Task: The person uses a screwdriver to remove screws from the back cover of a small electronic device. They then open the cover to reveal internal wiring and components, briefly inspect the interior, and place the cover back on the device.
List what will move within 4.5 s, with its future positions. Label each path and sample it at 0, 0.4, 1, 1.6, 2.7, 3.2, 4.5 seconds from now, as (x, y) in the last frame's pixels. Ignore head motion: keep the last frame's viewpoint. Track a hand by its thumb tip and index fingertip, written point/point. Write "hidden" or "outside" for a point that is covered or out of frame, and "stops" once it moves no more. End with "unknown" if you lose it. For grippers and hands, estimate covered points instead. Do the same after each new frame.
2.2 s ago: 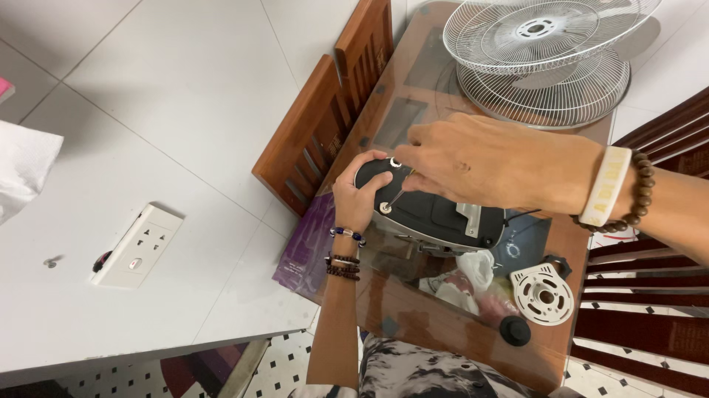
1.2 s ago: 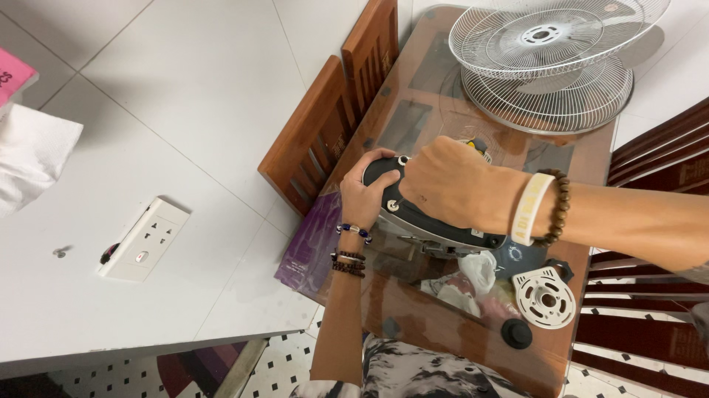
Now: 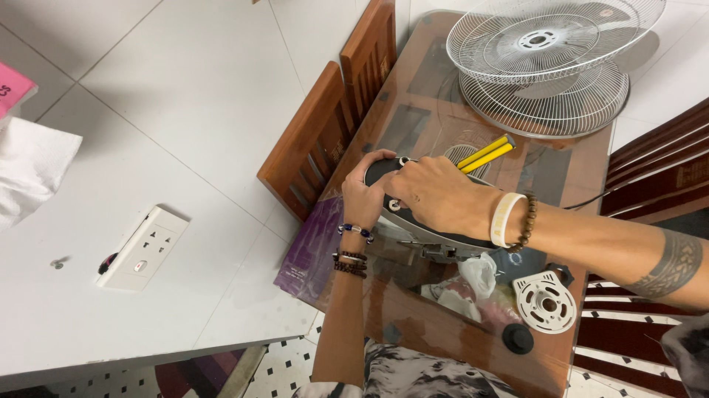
oval fan base with black cover: (427, 223) (430, 222) (441, 203) stops
yellow and black screwdriver: (476, 158) (484, 171) (556, 217) hidden (500, 328) (558, 290) (563, 247)
right hand: (411, 201)/(402, 195) (413, 205)/(410, 205) (519, 207)/(512, 206) (495, 281)/(497, 285) (506, 309)/(479, 302) (559, 289)/(555, 258) (571, 256)/(596, 261)

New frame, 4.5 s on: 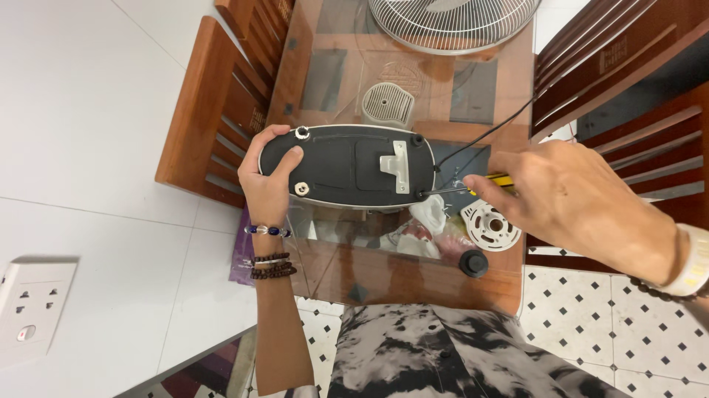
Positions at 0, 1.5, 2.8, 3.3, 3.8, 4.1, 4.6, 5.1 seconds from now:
yellow and black screwdriver: (483, 184) (446, 181) (448, 178) (446, 179) (460, 171) (474, 167) (468, 168) (463, 165)
right hand: (491, 193)/(517, 189) (456, 194)/(494, 180) (509, 177)/(463, 153) (457, 181)/(483, 157) (501, 213)/(456, 185) (464, 194)/(489, 161) (460, 189)/(474, 167) (455, 177)/(481, 161)

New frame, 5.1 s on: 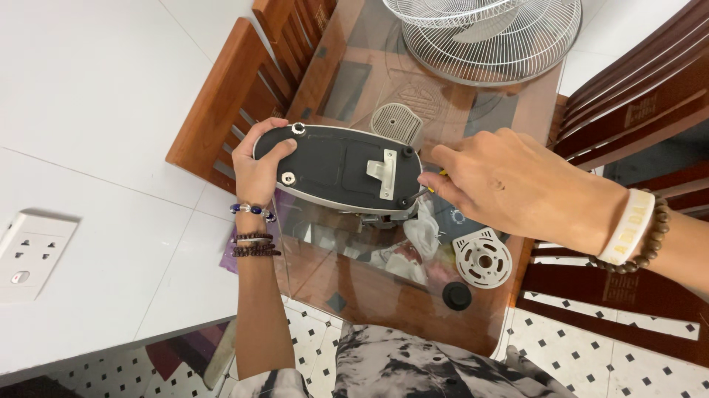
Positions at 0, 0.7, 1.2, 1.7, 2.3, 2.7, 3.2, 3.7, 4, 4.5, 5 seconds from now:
yellow and black screwdriver: (438, 178) (427, 187) (439, 176) (428, 192) (437, 192) (429, 181) (429, 179) (434, 181) (457, 174) (495, 162) (491, 168)
right hand: (428, 188)/(455, 177) (414, 212)/(448, 179) (417, 189)/(455, 179) (439, 189)/(482, 177) (439, 198)/(481, 181) (429, 207)/(454, 175) (432, 202)/(460, 172) (445, 200)/(487, 202) (434, 192)/(436, 176) (436, 195)/(443, 201) (423, 197)/(431, 206)

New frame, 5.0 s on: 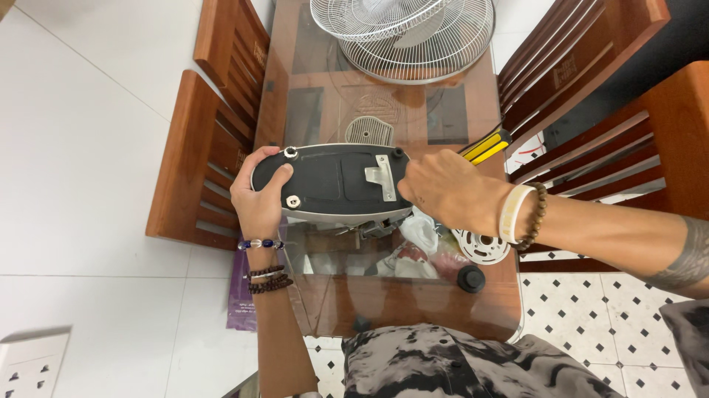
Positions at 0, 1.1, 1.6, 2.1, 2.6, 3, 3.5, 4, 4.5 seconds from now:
yellow and black screwdriver: (480, 150) (485, 148) (484, 166) (481, 160) (495, 161) hidden hidden hidden (469, 181)
right hand: (424, 194)/(434, 201) (414, 191)/(401, 184) (412, 206)/(423, 196) (421, 204)/(419, 190) (427, 198)/(431, 184) (456, 207)/(462, 202) (449, 213)/(456, 211) (411, 170)/(425, 148) (361, 183)/(396, 145)

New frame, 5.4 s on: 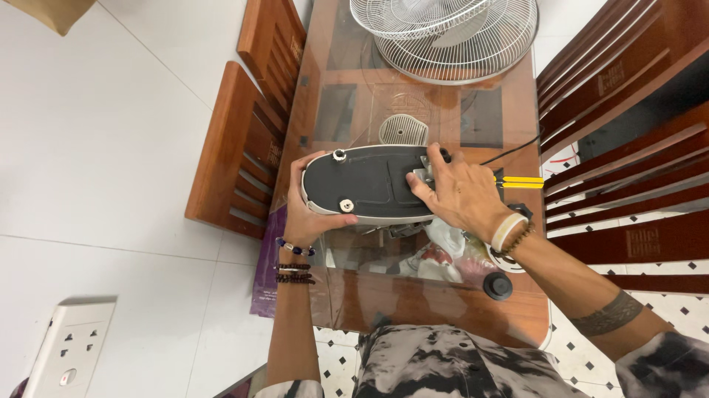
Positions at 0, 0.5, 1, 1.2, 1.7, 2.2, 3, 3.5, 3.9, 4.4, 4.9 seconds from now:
oval fan base with black cover: (381, 182) (378, 185) (378, 185) (376, 187) (380, 191) (377, 193) (370, 194) (374, 194) stops
yellow and black screwdriver: (510, 182) (522, 191) (468, 154) (464, 133) (444, 129) (440, 133) (346, 118) (336, 125) (331, 130) (334, 131) (349, 136)
left hand: (358, 221)/(324, 155) (348, 226)/(316, 158) (349, 223)/(317, 156) (349, 225)/(317, 156) (352, 229)/(318, 160) (352, 231)/(317, 162) (347, 223)/(312, 160) (347, 223)/(308, 149) (348, 221)/(316, 156) (349, 223)/(311, 155) (346, 224)/(316, 161)
right hand: (409, 179)/(434, 149) (489, 158)/(490, 125) (408, 203)/(412, 175) (395, 183)/(419, 181) (399, 176)/(427, 177) (390, 188)/(423, 183) (302, 174)/(297, 170) (289, 162)/(295, 166) (283, 194)/(308, 177) (280, 194)/(314, 166) (289, 152)/(309, 162)

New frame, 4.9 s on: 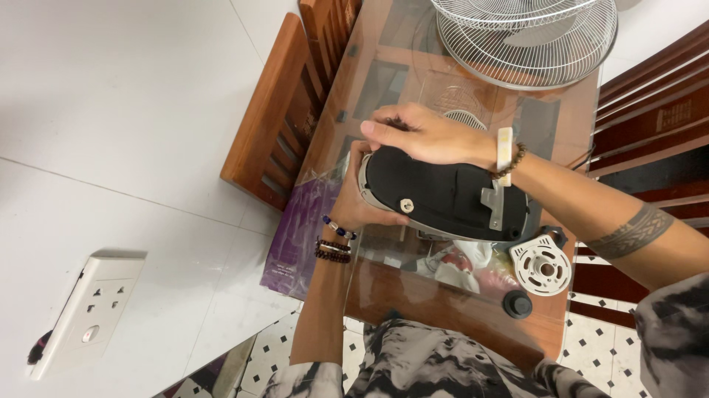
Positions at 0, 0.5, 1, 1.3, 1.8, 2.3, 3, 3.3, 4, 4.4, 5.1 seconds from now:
yellow and black screwdriver: (440, 131) (458, 140) (476, 149) (471, 148) (524, 254) (551, 308) hidden hidden (553, 319) hidden hidden
round foot with white center: (407, 206) (407, 206) (407, 206) (401, 205) (538, 181) (495, 282) hidden hidden hidden (516, 276) (516, 276)
round foot with white ring: hidden (419, 150) (467, 164) (497, 173) (549, 188) hidden hidden hidden hidden (527, 279) (527, 279)
black rubber foot: (514, 233) (514, 233) (514, 233) (514, 233) (514, 233) (514, 233) (523, 235) (530, 241) (499, 280) (520, 267) (520, 267)
right hand: (368, 133)/(381, 148) (413, 167)/(416, 148) (432, 211)/(395, 192) (430, 217)/(398, 198) (531, 194)/(539, 173) (494, 284)/(494, 283) (506, 244)/(519, 226) (529, 241)/(535, 237) (496, 282)/(505, 284) (558, 218)/(557, 208) (535, 172)/(537, 172)

